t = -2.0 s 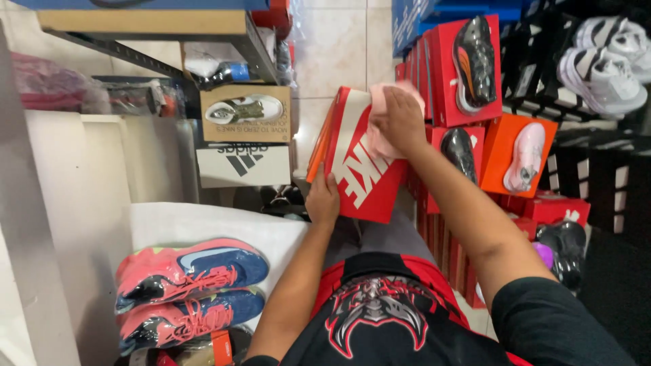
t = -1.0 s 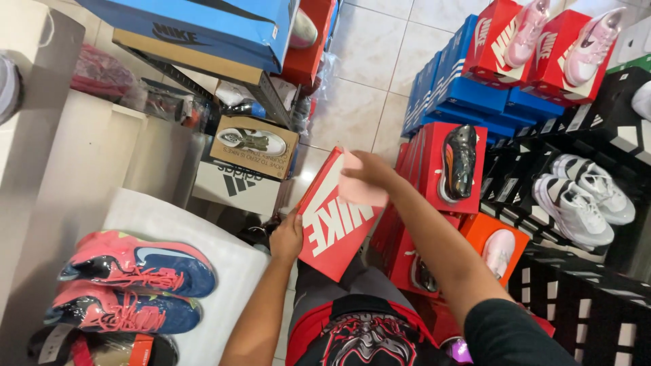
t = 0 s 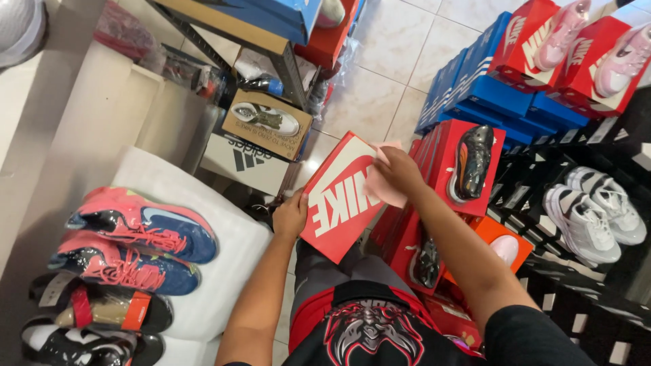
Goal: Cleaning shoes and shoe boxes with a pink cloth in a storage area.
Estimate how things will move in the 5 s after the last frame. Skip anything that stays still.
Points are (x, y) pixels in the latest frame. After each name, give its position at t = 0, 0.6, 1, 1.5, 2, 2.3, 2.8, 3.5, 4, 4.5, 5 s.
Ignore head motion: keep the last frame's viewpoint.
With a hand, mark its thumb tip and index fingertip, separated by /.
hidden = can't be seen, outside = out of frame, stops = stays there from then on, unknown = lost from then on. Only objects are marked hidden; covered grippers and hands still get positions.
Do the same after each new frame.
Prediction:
red Nike shoe box: (344, 198) (346, 203) (347, 202) (344, 197) (343, 192) (356, 189) (353, 192) (352, 191) (351, 194) (356, 190) (351, 201)
pink cloth: (382, 181) (362, 144) (348, 147) (360, 181) (363, 198) (324, 208) (373, 205) (347, 237) (369, 252) (328, 202) (354, 156)
left hand: (306, 195)/(305, 190) (307, 196)/(305, 192) (306, 197)/(305, 192) (296, 195)/(290, 179) (296, 193)/(292, 178) (297, 192)/(295, 178) (324, 201)/(308, 188) (323, 200)/(308, 188) (312, 192)/(308, 183) (341, 225)/(346, 199) (359, 151)/(349, 132)
right hand: (372, 162)/(377, 150) (337, 147)/(347, 127) (336, 141)/(341, 132) (334, 187)/(338, 160) (341, 197)/(339, 170) (311, 206)/(311, 179) (376, 187)/(405, 178) (358, 213)/(380, 208) (361, 231)/(371, 212) (362, 201)/(381, 185) (348, 205)/(378, 188)

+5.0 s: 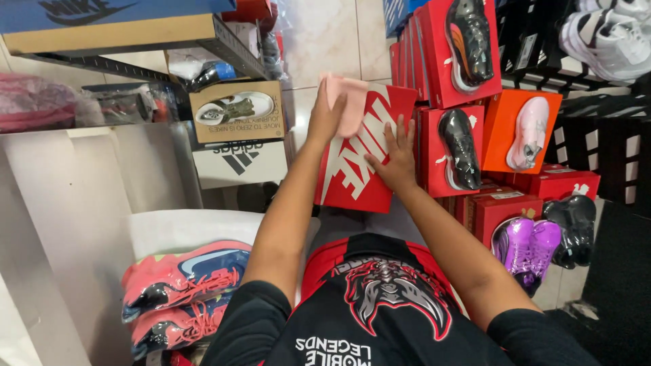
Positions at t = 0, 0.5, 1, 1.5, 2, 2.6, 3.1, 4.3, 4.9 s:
red Nike shoe box: (364, 150) (363, 145) (411, 158) (408, 157) (412, 162) (411, 162) (416, 160) (356, 143) (320, 274)
pink cloth: (346, 104) (318, 193) (440, 132) (461, 134) (464, 145) (450, 172) (447, 179) (334, 212) (347, 332)
left hand: (348, 96)/(327, 80) (315, 181)/(307, 170) (454, 141)/(446, 103) (479, 167)/(495, 129) (473, 182)/(498, 144) (460, 204)/(459, 173) (454, 207)/(475, 168) (320, 187)/(313, 179) (307, 340)/(297, 323)
right hand: (364, 156)/(385, 123) (368, 153)/(387, 122) (475, 191)/(476, 154) (480, 181)/(482, 159) (487, 181)/(481, 159) (484, 179)/(478, 159) (476, 176)/(476, 156) (376, 102)/(401, 77) (364, 231)/(335, 195)

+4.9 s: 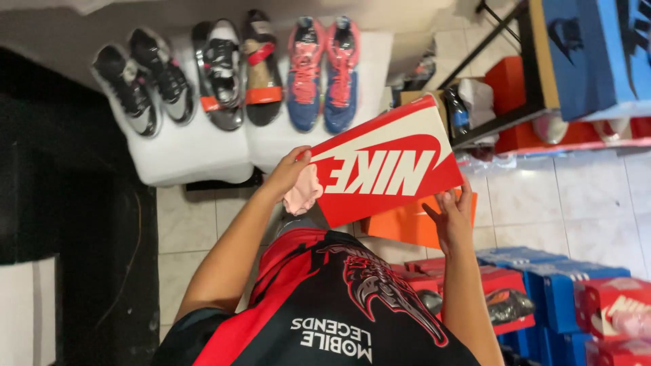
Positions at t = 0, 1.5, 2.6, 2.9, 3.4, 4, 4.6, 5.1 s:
red Nike shoe box: (384, 163) (250, 63) (228, 78) (184, 75) (111, 85) (142, 77) (188, 64) (207, 64)
pink cloth: (303, 190) (221, 164) (168, 159) (150, 161) (107, 168) (151, 158) (212, 135) (228, 143)
black and white sneaker: (223, 66) (223, 66) (223, 66) (223, 66) (223, 66) (252, 86) (287, 108) (251, 89)
left hand: (311, 153)/(312, 147) (216, 129)/(221, 127) (147, 133)/(158, 119) (145, 130)/(148, 120) (84, 133)/(90, 131) (123, 129)/(125, 129) (187, 111)/(180, 121) (218, 115)/(203, 119)
right hand: (443, 190)/(460, 172) (269, 58)/(279, 54) (221, 90)/(249, 107) (188, 120)/(230, 107) (193, 87)/(235, 61) (235, 117)/(269, 96) (267, 145)/(304, 130) (238, 121)/(271, 99)

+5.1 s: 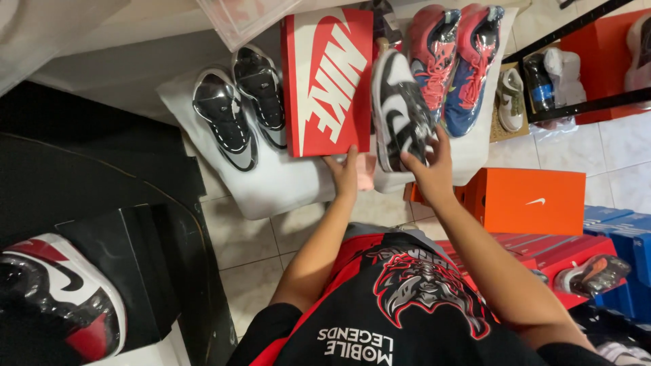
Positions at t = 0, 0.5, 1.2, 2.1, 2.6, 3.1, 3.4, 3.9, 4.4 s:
pink cloth: (364, 173) (330, 195) (389, 151) (481, 219) (562, 264) (501, 321) outside outside outside
black and white sneaker: (402, 112) (351, 87) (423, 41) (429, 66) stops
left hand: (356, 144)/(320, 146) (317, 171)/(298, 165) (399, 120)/(393, 101) (503, 190)/(501, 200) (562, 246)/(570, 235) (506, 302)/(506, 300) (455, 337)/(454, 334) outside/(445, 345) outside/(471, 335)
right hand: (405, 155)/(438, 124) (364, 123)/(394, 95) (407, 67)/(448, 38) (476, 222)/(493, 195) (580, 283)/(569, 260) (507, 326)/(508, 324) outside outside outside

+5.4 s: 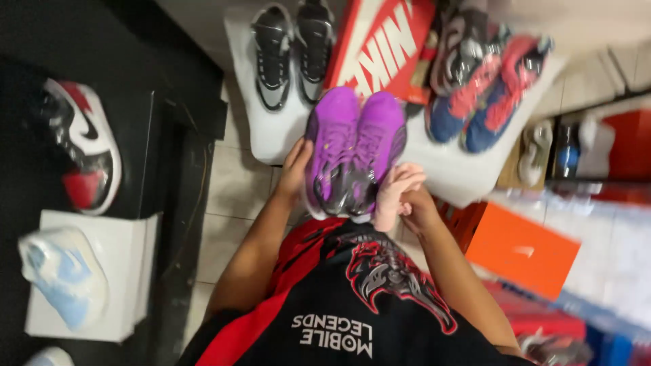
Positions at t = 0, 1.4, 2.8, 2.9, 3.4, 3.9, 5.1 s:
pink cloth: (397, 193) (300, 39) (391, 123) (416, 141) (503, 270) (535, 252) (531, 221)
pair of purple sneakers: (354, 153) (284, 7) (284, 12) (284, 12) (284, 12) hidden hidden
orange Nike shoe box: (521, 251) (521, 251) (521, 251) (521, 251) (521, 251) (537, 253) (525, 241)
left hand: (316, 138)/(318, 127) outside/(258, 0) (338, 93)/(343, 61) (386, 124)/(397, 93) (498, 249)/(498, 241) (496, 231)/(479, 212) (502, 216)/(480, 204)
right hand: (397, 199)/(401, 190) (301, 56)/(320, 20) (385, 136)/(401, 127) (405, 152)/(423, 146) (501, 277)/(511, 278) (519, 252)/(530, 252) (503, 206)/(503, 210)

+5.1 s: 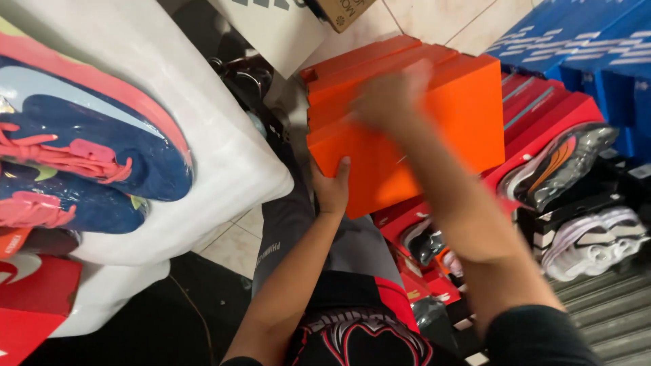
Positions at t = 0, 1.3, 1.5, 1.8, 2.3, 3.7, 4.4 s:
pink cloth: (409, 83) (349, 111) (349, 110) (359, 101) (412, 98) (517, 143) (467, 125)
left hand: (345, 158)/(319, 140) (347, 147)/(321, 134) (334, 154)/(319, 135) (329, 153)/(313, 136) (320, 143)/(321, 124) (337, 132)/(326, 124) (344, 129)/(320, 124)
right hand: (349, 112)/(363, 96) (315, 124)/(320, 119) (339, 134)/(335, 104) (365, 147)/(369, 115) (366, 159)/(366, 135) (451, 162)/(471, 139) (403, 153)/(425, 124)

